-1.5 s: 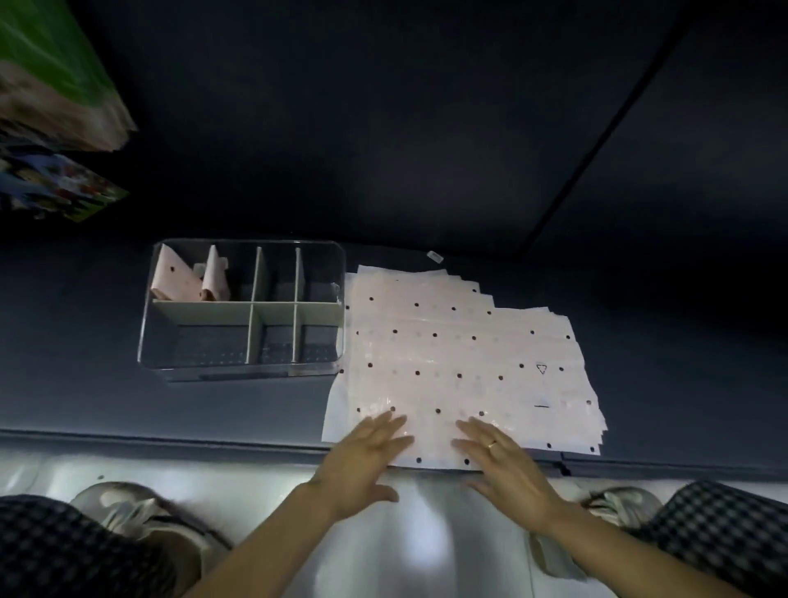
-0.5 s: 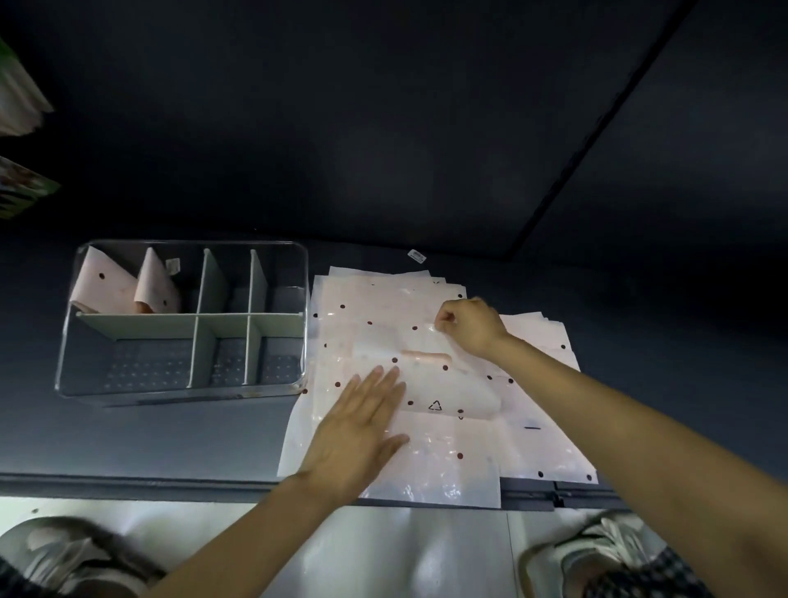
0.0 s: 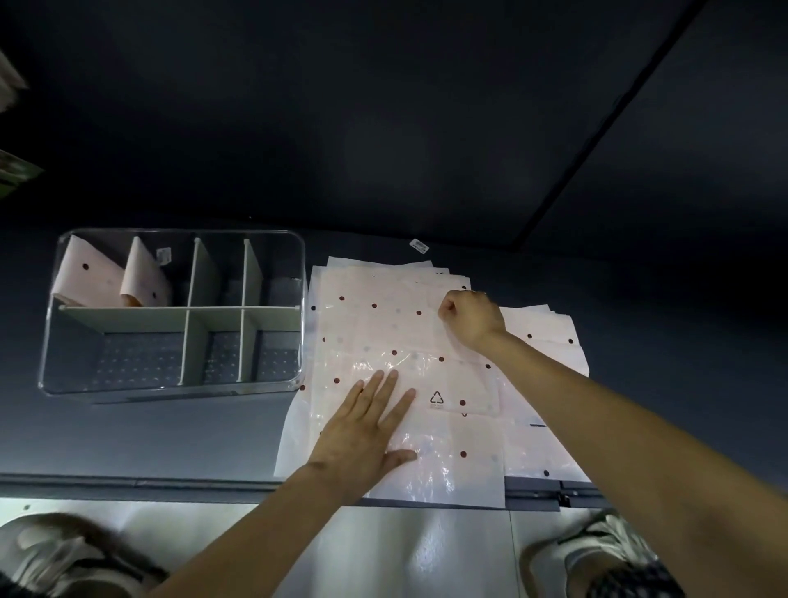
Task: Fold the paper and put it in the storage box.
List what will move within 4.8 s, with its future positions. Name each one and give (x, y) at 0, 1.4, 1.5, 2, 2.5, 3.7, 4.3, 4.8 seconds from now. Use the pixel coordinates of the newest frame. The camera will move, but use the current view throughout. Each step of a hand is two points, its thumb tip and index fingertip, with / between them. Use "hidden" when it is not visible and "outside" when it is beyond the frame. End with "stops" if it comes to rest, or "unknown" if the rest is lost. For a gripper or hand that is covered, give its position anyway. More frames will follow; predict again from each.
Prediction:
pink polka-dot bag: (416, 354) (420, 376) (416, 389) (419, 420) (419, 412) (421, 410) (457, 388) (436, 425)
left hand: (418, 446)/(414, 382) (385, 430)/(390, 379) (371, 432)/(379, 388) (354, 418)/(337, 436) (423, 439)/(400, 381) (400, 453)/(379, 386) (416, 381)/(446, 366) (392, 420)/(408, 411)
right hand: (454, 308)/(445, 314) (446, 410)/(442, 403) (449, 423)/(443, 418) (461, 409)/(468, 412) (460, 388)/(465, 397) (487, 426)/(454, 388) (463, 400)/(458, 363) (470, 428)/(443, 418)

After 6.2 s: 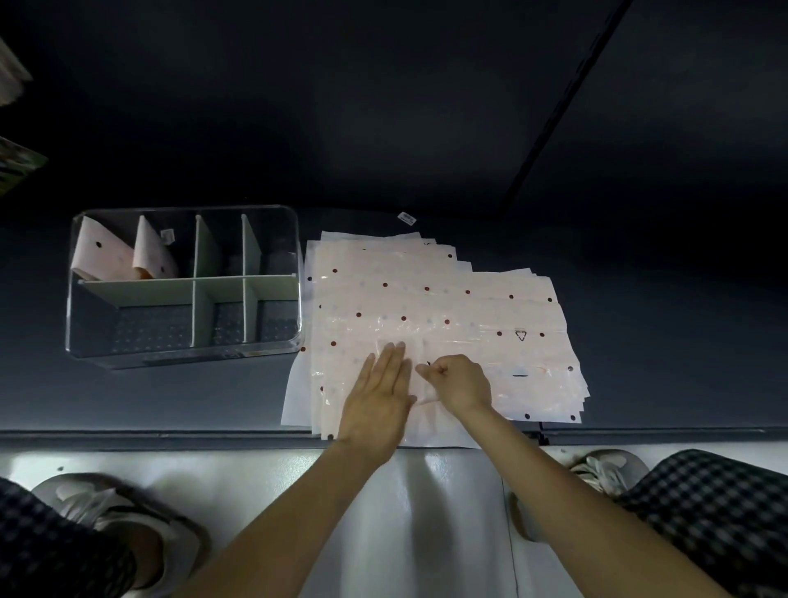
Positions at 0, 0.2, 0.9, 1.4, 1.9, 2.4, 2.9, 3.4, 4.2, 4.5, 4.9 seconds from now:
pink polka-dot bag: (412, 379) (406, 378) (406, 379) (397, 368) (278, 289) (175, 232) (128, 242) (131, 237) (139, 251) stops
pink polka-dot bag: hidden hidden hidden hidden (392, 359) (392, 359) (392, 359) (392, 359) (397, 370) (417, 349) (410, 336)
folded pink polka-dot bag: (153, 250) (153, 250) (153, 250) (153, 250) (153, 250) (132, 241) (99, 235) (98, 228) (97, 245) stops
left hand: (412, 386)/(407, 347) (407, 388)/(389, 339) (406, 397)/(389, 341) (392, 389)/(395, 352) (253, 291)/(245, 280) (109, 262)/(113, 248) (77, 259)/(77, 243) (141, 278)/(146, 265) (365, 429)/(366, 435) (358, 338)/(366, 310) (400, 395)/(401, 344)
right hand: (419, 364)/(440, 388) (419, 361)/(443, 387) (433, 415)/(422, 396) (427, 386)/(412, 371) (279, 292)/(268, 297) (174, 227)/(176, 227) (105, 237)/(117, 263) (250, 284)/(231, 268) (454, 427)/(445, 429) (461, 332)/(462, 345) (444, 294)/(446, 294)

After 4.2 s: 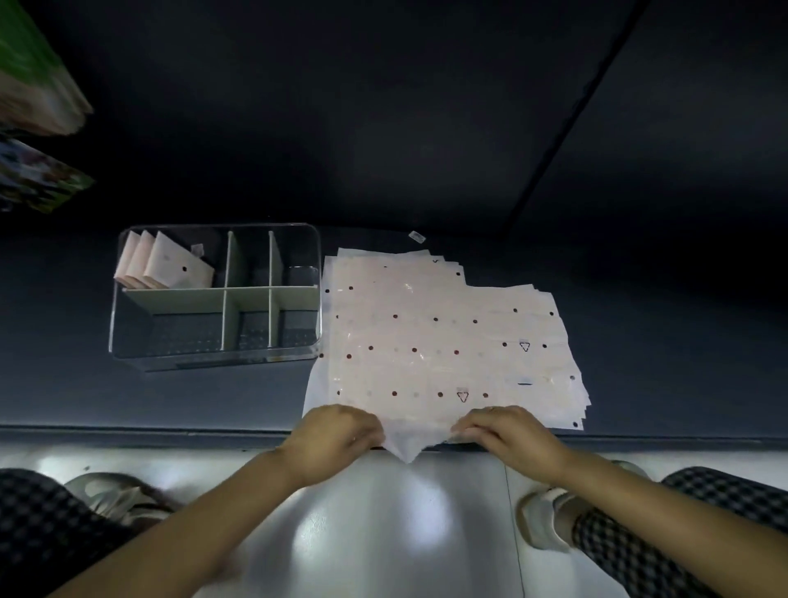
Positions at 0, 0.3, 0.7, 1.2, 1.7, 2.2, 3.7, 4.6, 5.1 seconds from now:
pink polka-dot bag: (409, 376) (429, 355) (420, 345) (411, 358) (418, 361) (416, 378) (431, 374) (429, 366) (419, 367)
left hand: (381, 429)/(381, 435) (379, 341)/(385, 317) (412, 399)/(413, 351) (415, 418)/(414, 372) (394, 424)/(398, 375) (395, 405)/(397, 372) (391, 370)/(372, 369) (430, 388)/(429, 348) (407, 393)/(403, 343)
right hand: (463, 429)/(455, 431) (470, 340)/(471, 351) (452, 307)/(454, 307) (433, 334)/(428, 308) (458, 401)/(463, 367) (451, 379)/(449, 378) (482, 381)/(507, 389) (464, 372)/(473, 341) (432, 395)/(447, 349)

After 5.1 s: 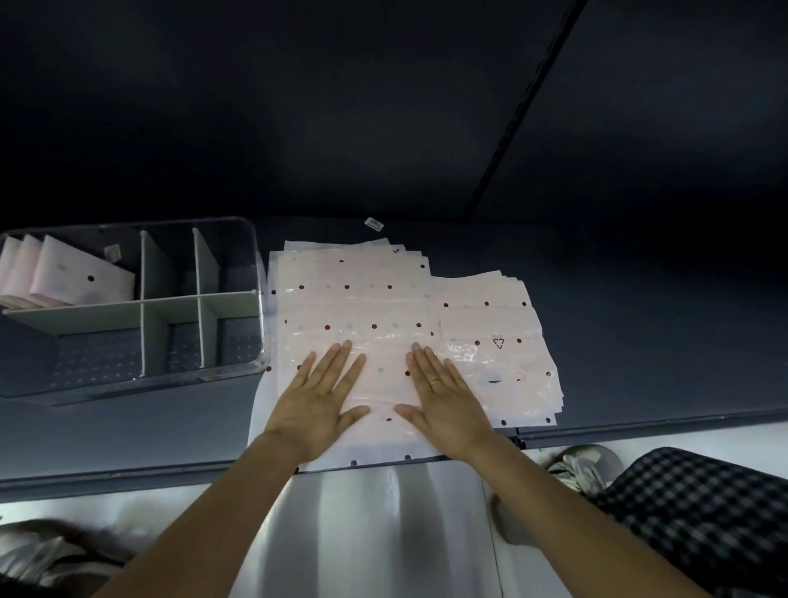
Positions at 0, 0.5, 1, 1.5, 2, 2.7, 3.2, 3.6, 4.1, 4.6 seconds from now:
pink polka-dot bag: (382, 371) (400, 369) (382, 363) (384, 365) (369, 403) (318, 390) (191, 278) (96, 249) (63, 267) (84, 273)
left hand: (368, 405)/(361, 349) (382, 393)/(375, 345) (366, 352)/(382, 361) (342, 361)/(342, 352) (326, 334)/(348, 349) (310, 352)/(310, 359) (126, 279)/(135, 271) (61, 307)/(44, 274) (30, 306)/(13, 277) (121, 308)/(119, 287)
right hand: (397, 402)/(410, 350) (434, 373)/(420, 362) (392, 341)/(374, 339) (401, 361)/(389, 362) (404, 353)/(383, 358) (330, 377)/(331, 397) (205, 286)/(201, 283) (114, 247)/(116, 231) (38, 264)/(77, 285) (142, 272)/(143, 264)

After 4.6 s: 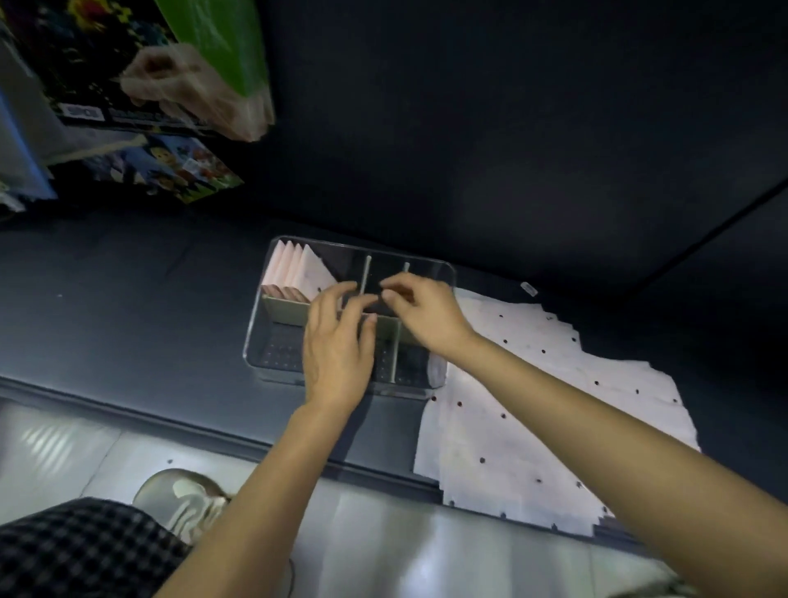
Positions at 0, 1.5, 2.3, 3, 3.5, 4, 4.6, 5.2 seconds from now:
pink polka-dot bag: (517, 425) (508, 413) (508, 427) (508, 426) (517, 445) (508, 428) (517, 428) (511, 432)
left hand: (367, 317)/(370, 300) (512, 457)/(523, 430) (515, 517)/(506, 446) (501, 486)/(491, 440) (473, 455)/(468, 464) (468, 437)/(452, 414) (514, 470)/(496, 408) (517, 470)/(499, 409)
right hand: (385, 292)/(378, 284) (556, 385)/(560, 387) (506, 508)/(509, 442) (576, 491)/(557, 457) (584, 458)/(575, 459) (564, 424)/(602, 438) (574, 411)/(582, 404) (537, 446)/(555, 400)

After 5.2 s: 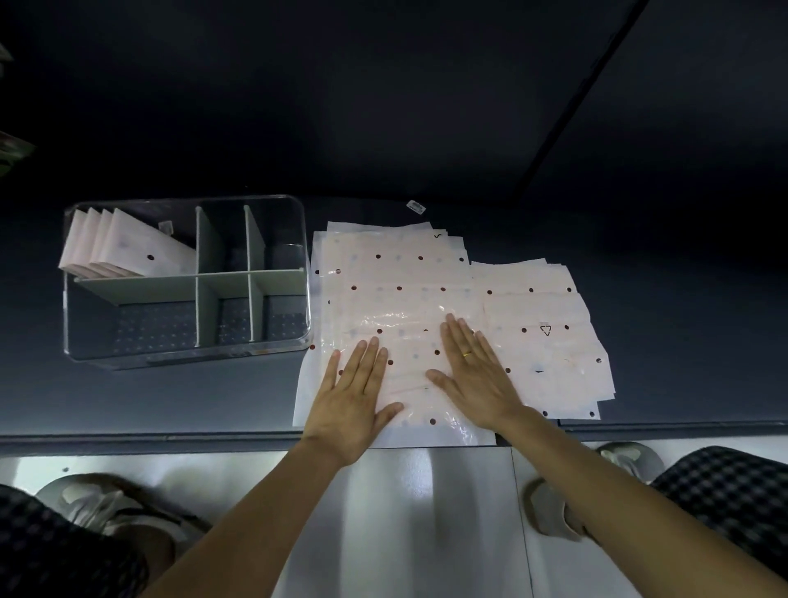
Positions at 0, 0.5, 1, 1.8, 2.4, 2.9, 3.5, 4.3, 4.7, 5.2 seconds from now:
pink polka-dot bag: (410, 361) (418, 360) (415, 354) (432, 354) (427, 390) (398, 402) (369, 345) (156, 223) (133, 228) (130, 230)
left hand: (400, 399)/(381, 343) (400, 393)/(383, 339) (402, 334)/(418, 341) (393, 352)/(398, 352) (374, 328)/(390, 329) (385, 331)/(389, 350) (341, 352)/(341, 352) (124, 267)/(122, 253) (99, 269)/(83, 248) (115, 271)/(87, 250)
right hand: (428, 370)/(445, 320) (476, 376)/(455, 358) (446, 304)/(463, 282) (447, 348)/(438, 347) (458, 346)/(445, 357) (446, 324)/(420, 313) (375, 337)/(372, 349) (175, 222)/(181, 217) (96, 213)/(141, 243) (87, 214)/(139, 257)

